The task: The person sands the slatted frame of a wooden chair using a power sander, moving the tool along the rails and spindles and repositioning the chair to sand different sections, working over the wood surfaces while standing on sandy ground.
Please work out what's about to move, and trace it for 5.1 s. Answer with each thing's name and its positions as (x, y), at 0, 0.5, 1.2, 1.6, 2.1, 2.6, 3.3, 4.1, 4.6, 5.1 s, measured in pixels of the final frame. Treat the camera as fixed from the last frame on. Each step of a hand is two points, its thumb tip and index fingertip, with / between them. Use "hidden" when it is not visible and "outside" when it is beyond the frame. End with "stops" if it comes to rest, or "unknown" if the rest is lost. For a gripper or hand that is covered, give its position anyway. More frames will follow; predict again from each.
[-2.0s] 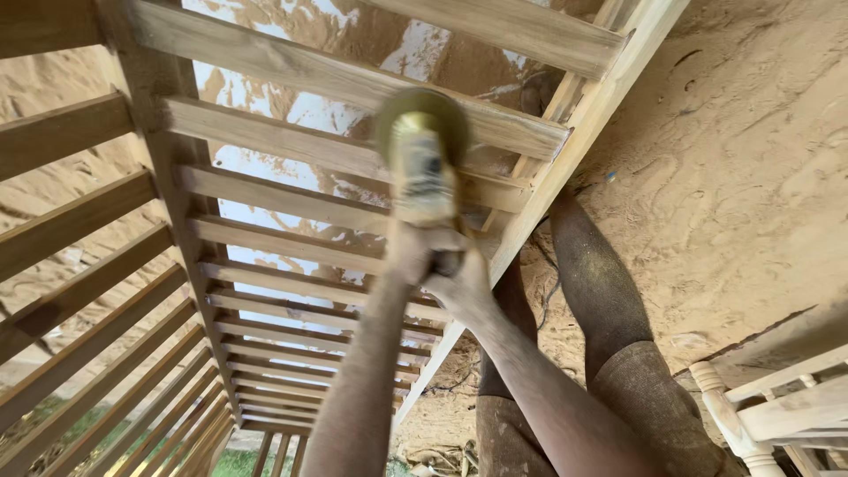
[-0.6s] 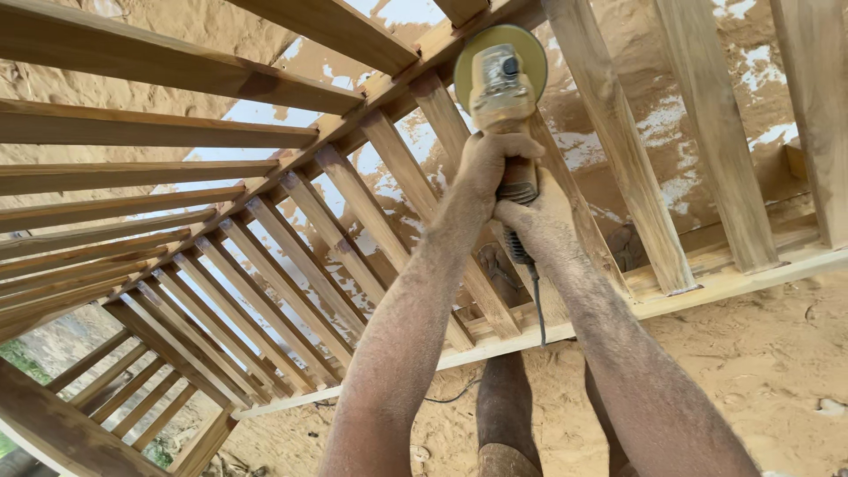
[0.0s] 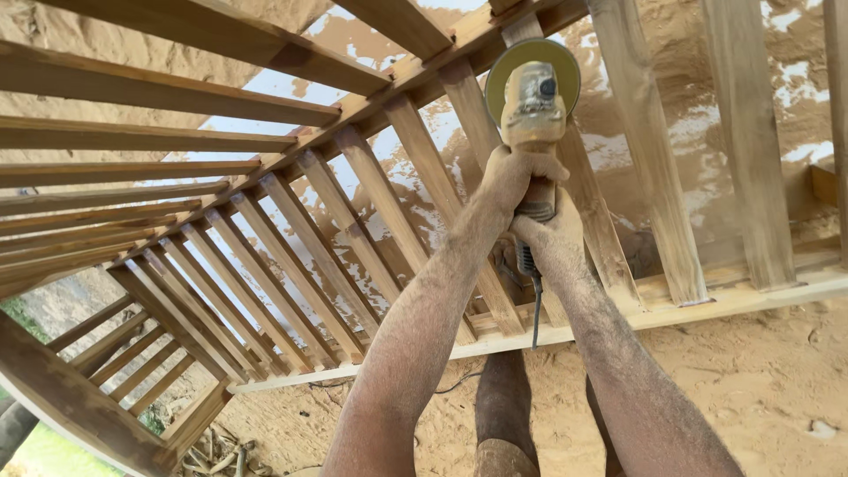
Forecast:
angle grinder with sanding disc: (534, 122) (584, 268) (624, 318) (636, 333) (625, 339) (618, 336) (557, 180) (603, 284) (601, 285) (617, 307)
left hand: (560, 173)/(555, 167) (592, 323)/(586, 292) (620, 369)/(620, 321) (635, 378)/(641, 326) (629, 387)/(630, 333) (615, 382)/(614, 335) (563, 234)/(563, 213) (577, 333)/(579, 297) (590, 335)/(585, 302) (597, 349)/(603, 314)
right hand: (513, 224)/(532, 194) (537, 333)/(557, 307) (547, 353)/(572, 330) (542, 352)/(574, 339) (549, 360)/(566, 346) (537, 359)/(553, 339) (516, 254)/(534, 220) (530, 325)/(546, 303) (533, 332)/(549, 311) (531, 330)/(544, 313)

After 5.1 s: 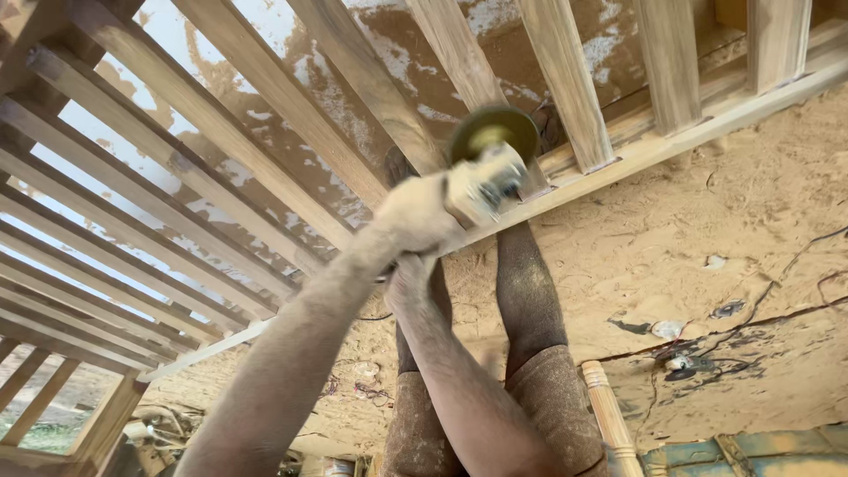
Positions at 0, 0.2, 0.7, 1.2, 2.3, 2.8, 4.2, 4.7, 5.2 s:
angle grinder with sanding disc: (480, 188) (399, 120) (453, 199) outside outside outside (527, 119) (533, 146) outside
left hand: (454, 244)/(461, 200) (413, 191)/(412, 151) (428, 249)/(442, 195) (297, 13)/(300, 3) outside outside (583, 79)/(546, 79) (581, 116)/(548, 109) outside
right hand: (390, 240)/(408, 216) (350, 222)/(371, 193) (364, 246)/(382, 224) (313, 134)/(332, 71) outside outside (643, 112)/(579, 56) (634, 138)/(573, 85) outside

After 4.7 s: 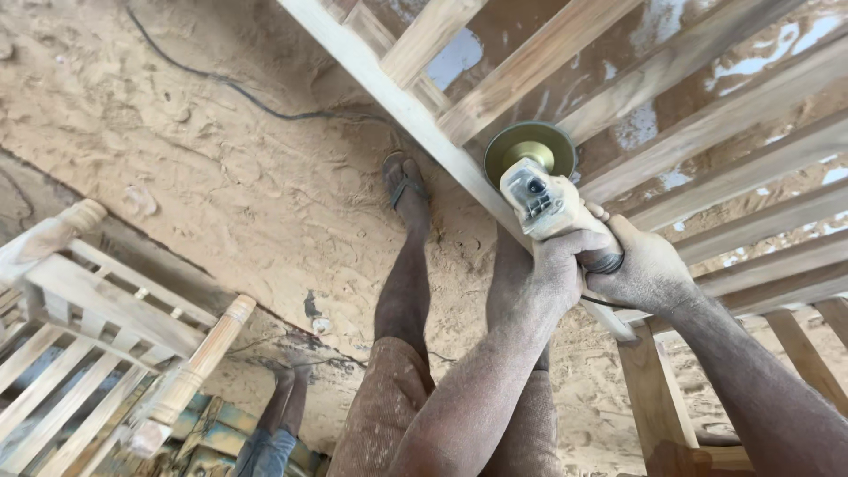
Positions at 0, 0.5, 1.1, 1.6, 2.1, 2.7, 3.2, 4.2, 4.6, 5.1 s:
angle grinder with sanding disc: (545, 207) (658, 168) (584, 200) (589, 135) (529, 130) (642, 109) (558, 109) outside outside outside
left hand: (601, 243)/(591, 213) (730, 206)/(706, 175) (663, 228)/(647, 197) (648, 176)/(630, 140) (584, 158)/(566, 134) (707, 144)/(685, 119) (632, 135)/(617, 115) outside outside outside
right hand: (582, 276)/(594, 216) (679, 259)/(696, 217) (633, 274)/(640, 216) (617, 234)/(637, 192) (572, 218)/(590, 163) (664, 216)/(683, 191) (607, 204)/(617, 156) (759, 28)/(758, 5) (776, 19)/outside (729, 50)/(743, 6)

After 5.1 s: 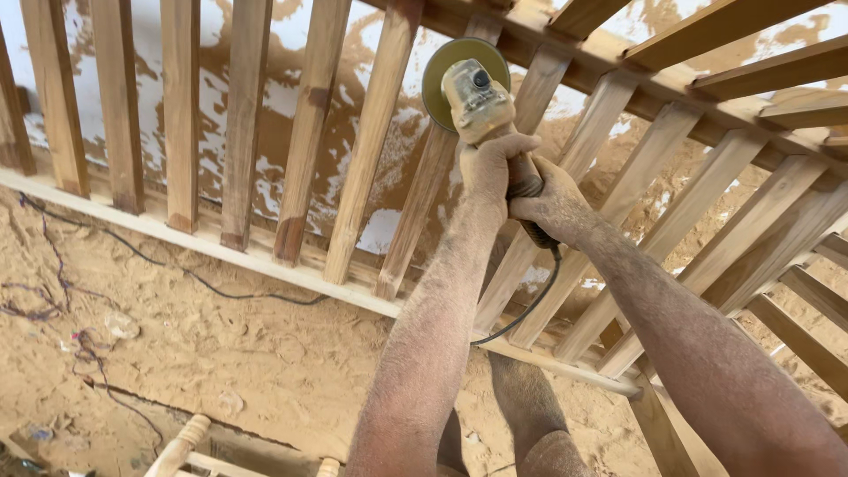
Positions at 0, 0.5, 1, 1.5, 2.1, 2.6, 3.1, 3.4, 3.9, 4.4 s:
angle grinder with sanding disc: (484, 114) (449, 205) (416, 289) (499, 189) (360, 261) (374, 263) (374, 266) (350, 260) (394, 261) (398, 248)
left hand: (529, 144)/(508, 130) (492, 231)/(478, 215) (459, 303)/(452, 291) (531, 234)/(514, 216) (389, 271)/(383, 260) (397, 276)/(391, 266) (398, 282)/(392, 268) (376, 276)/(369, 262) (416, 279)/(407, 265) (423, 254)/(416, 244)
right hand: (507, 210)/(511, 175) (481, 286)/(489, 241) (463, 341)/(470, 309) (524, 280)/(530, 251) (421, 309)/(417, 268) (434, 314)/(431, 270) (436, 314)/(435, 272) (419, 306)/(410, 255) (455, 316)/(458, 276) (459, 296)/(461, 260)

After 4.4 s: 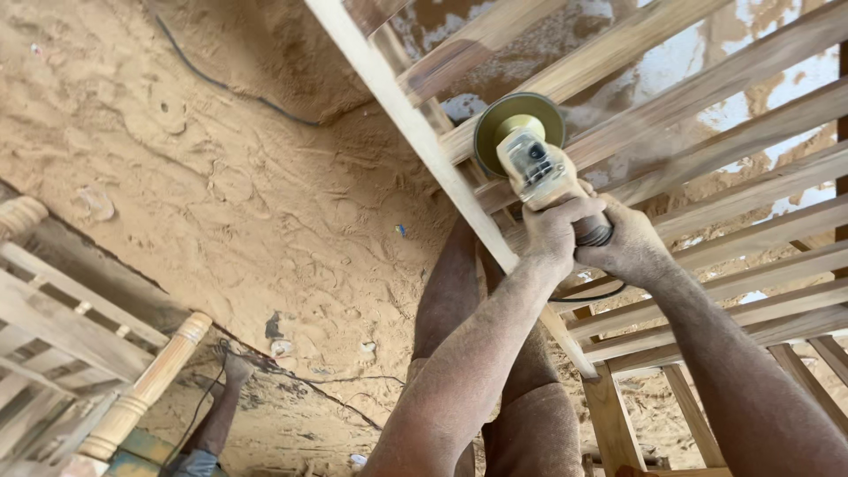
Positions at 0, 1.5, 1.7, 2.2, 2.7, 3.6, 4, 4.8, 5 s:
angle grinder with sanding disc: (541, 172) outside outside outside outside (656, 50) (533, 121) (726, 15) outside
left hand: (600, 202)/(583, 184) (813, 43)/(772, 36) (828, 68)/(791, 56) (826, 64)/(779, 43) (820, 62)/(773, 33) (672, 119)/(660, 102) (567, 177)/(560, 155) (724, 81)/(710, 57) (747, 68)/(731, 45)
right hand: (572, 253)/(585, 219) (681, 102)/(698, 81) (687, 125)/(690, 106) (698, 117)/(696, 94) (698, 116)/(699, 89) (602, 169)/(614, 137) (518, 219)/(536, 186) (663, 137)/(674, 102) (670, 121)/(683, 94)

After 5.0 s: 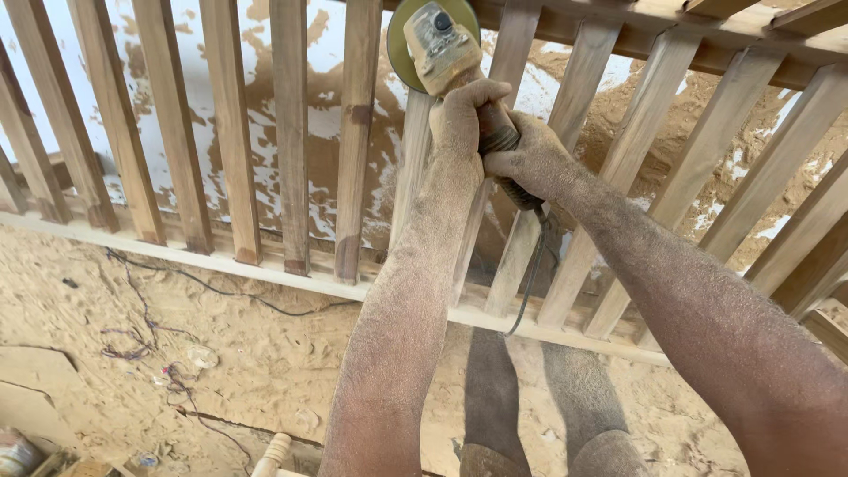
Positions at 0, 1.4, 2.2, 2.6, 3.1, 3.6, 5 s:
angle grinder with sanding disc: (447, 61) (432, 242) (375, 252) (364, 245) (390, 253) (364, 252) (406, 221)
left hand: (492, 98)/(479, 89) (479, 273)/(472, 254) (402, 283)/(398, 271) (385, 244)/(387, 234) (407, 259)/(403, 248) (382, 260)/(382, 251) (419, 225)/(414, 218)
right hand: (480, 168)/(491, 132) (521, 335)/(523, 272) (451, 307)/(447, 266) (421, 290)/(408, 240) (459, 288)/(452, 244) (437, 287)/(424, 243) (479, 259)/(477, 225)

